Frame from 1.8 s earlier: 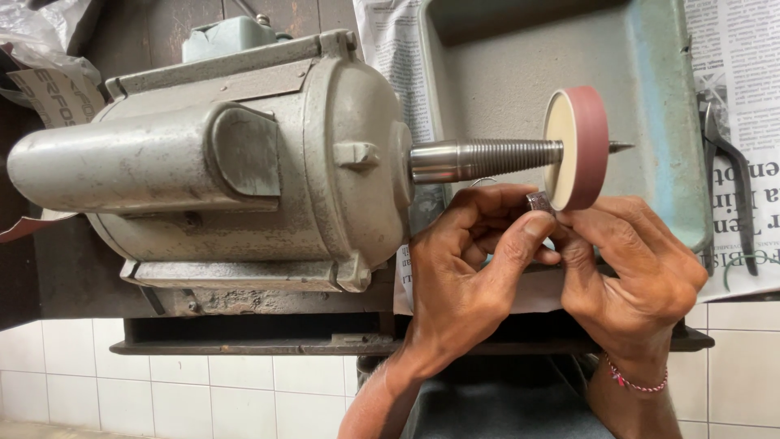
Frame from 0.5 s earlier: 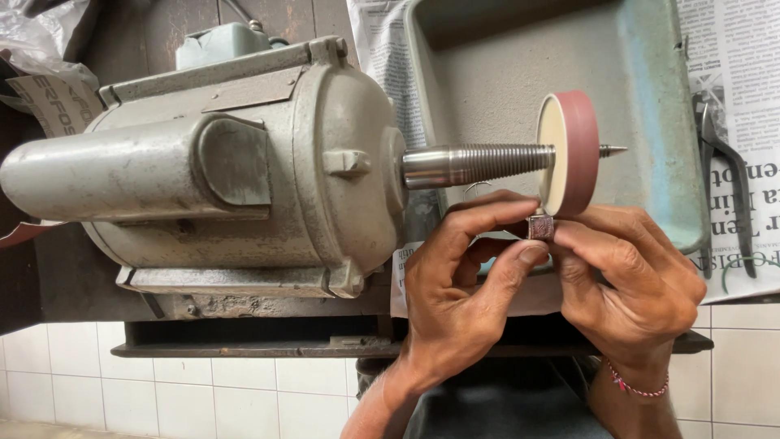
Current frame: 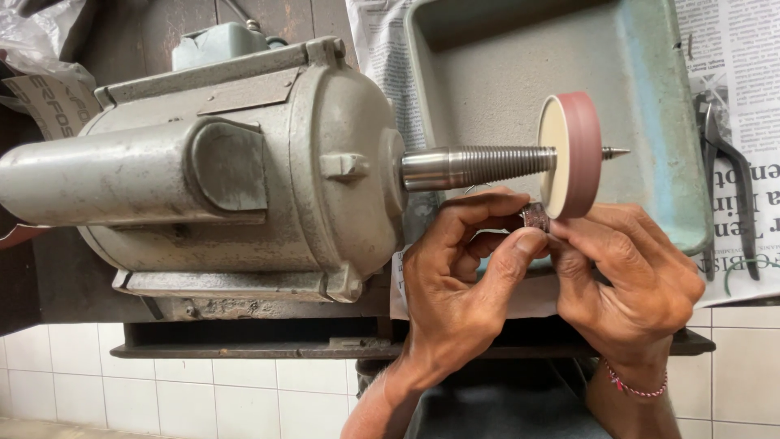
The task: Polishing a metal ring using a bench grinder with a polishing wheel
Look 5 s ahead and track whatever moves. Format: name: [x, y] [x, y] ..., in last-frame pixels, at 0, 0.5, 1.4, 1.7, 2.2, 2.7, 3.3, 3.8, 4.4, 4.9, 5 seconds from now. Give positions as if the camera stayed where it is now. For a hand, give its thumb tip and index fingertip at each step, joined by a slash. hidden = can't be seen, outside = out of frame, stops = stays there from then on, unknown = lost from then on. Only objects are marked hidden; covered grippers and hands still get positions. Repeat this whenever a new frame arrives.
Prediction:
right hand: [575, 216]/[556, 223] [578, 214]/[557, 224] [572, 222]/[558, 225] [565, 227]/[557, 227] [577, 221]/[560, 228] [572, 225]/[562, 228] [583, 225]/[563, 229] [574, 221]/[567, 232] [569, 230]/[557, 227] stops

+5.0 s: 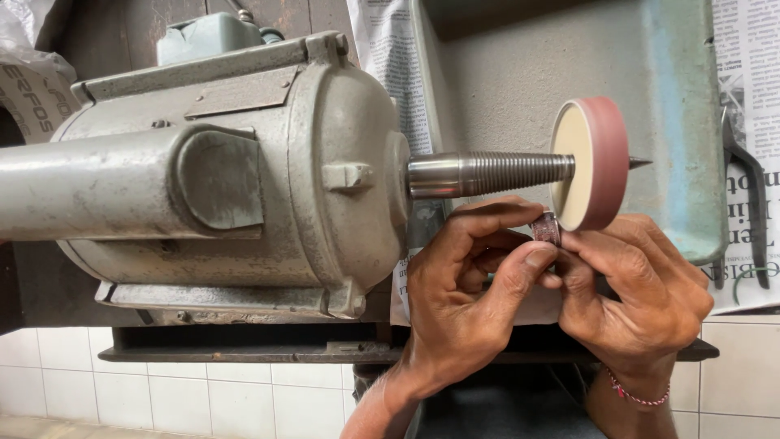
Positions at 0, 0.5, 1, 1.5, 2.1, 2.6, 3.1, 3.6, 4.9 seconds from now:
left hand: [541, 248]/[527, 216] [542, 245]/[529, 212] [541, 241]/[533, 209] [541, 236]/[535, 207] [540, 228]/[539, 202] [539, 239]/[534, 204] [540, 232]/[535, 206] [538, 229]/[537, 203] [540, 242]/[530, 212]
right hand: [574, 240]/[565, 233] [580, 239]/[568, 235] [599, 227]/[571, 238] [591, 224]/[567, 242] [581, 220]/[575, 243] [577, 228]/[570, 243] [581, 224]/[574, 244] [581, 222]/[572, 246] [593, 228]/[571, 240]

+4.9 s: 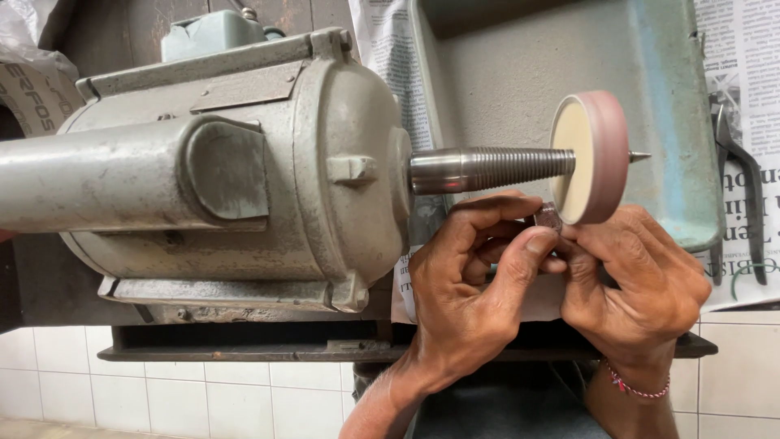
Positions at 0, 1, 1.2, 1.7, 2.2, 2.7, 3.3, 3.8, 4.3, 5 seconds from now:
right hand: [593, 223]/[570, 235] [585, 219]/[571, 241] [582, 219]/[569, 241] [572, 250]/[563, 229] [570, 236]/[567, 232] [595, 224]/[571, 232] [589, 220]/[573, 235] [583, 218]/[574, 237] [579, 221]/[573, 236] [588, 227]/[570, 233]

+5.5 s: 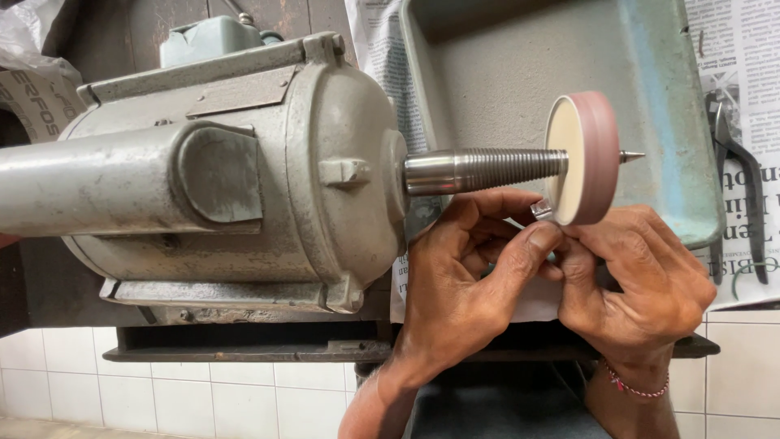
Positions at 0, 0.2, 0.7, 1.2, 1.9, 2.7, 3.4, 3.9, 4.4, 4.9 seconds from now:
small silver metal ring: [541, 210] [541, 209] [539, 211] [548, 223] [540, 213] [549, 226] [542, 214] [541, 219] [550, 230] [551, 228]
left hand: [546, 231]/[538, 205] [548, 231]/[539, 205] [544, 237]/[533, 209] [550, 246]/[541, 213] [539, 236]/[529, 203] [543, 245]/[534, 212] [540, 231]/[533, 207] [542, 241]/[527, 209] [548, 250]/[529, 221] [553, 248]/[534, 218]
right hand: [578, 226]/[568, 238] [583, 223]/[571, 242] [577, 225]/[562, 241] [586, 228]/[570, 231] [577, 222]/[567, 223] [583, 229]/[569, 230] [580, 218]/[571, 235] [574, 230]/[571, 229] [576, 225]/[573, 232] [599, 220]/[572, 232]

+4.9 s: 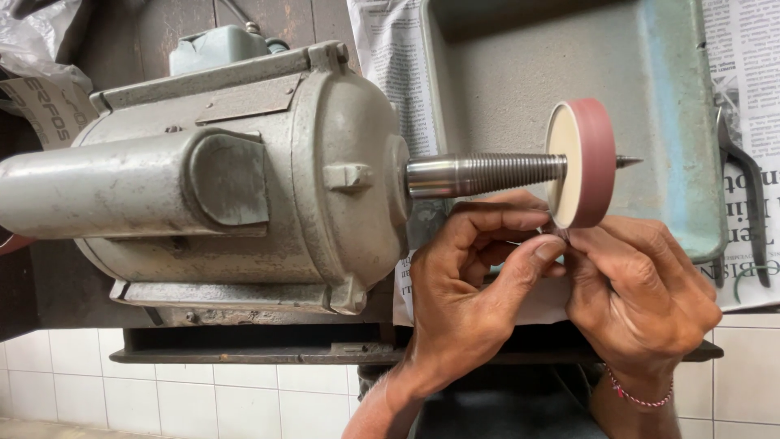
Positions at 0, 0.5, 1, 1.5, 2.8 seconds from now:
small silver metal ring: [552, 229] [546, 236] [551, 235] [552, 229] [559, 279]
left hand: [554, 248]/[535, 219] [548, 260]/[524, 223] [549, 256]/[535, 226] [550, 247]/[534, 219] [558, 312]/[538, 273]
right hand: [600, 221]/[573, 233] [569, 234]/[565, 235] [571, 227]/[567, 238] [590, 219]/[572, 233] [580, 273]/[574, 282]

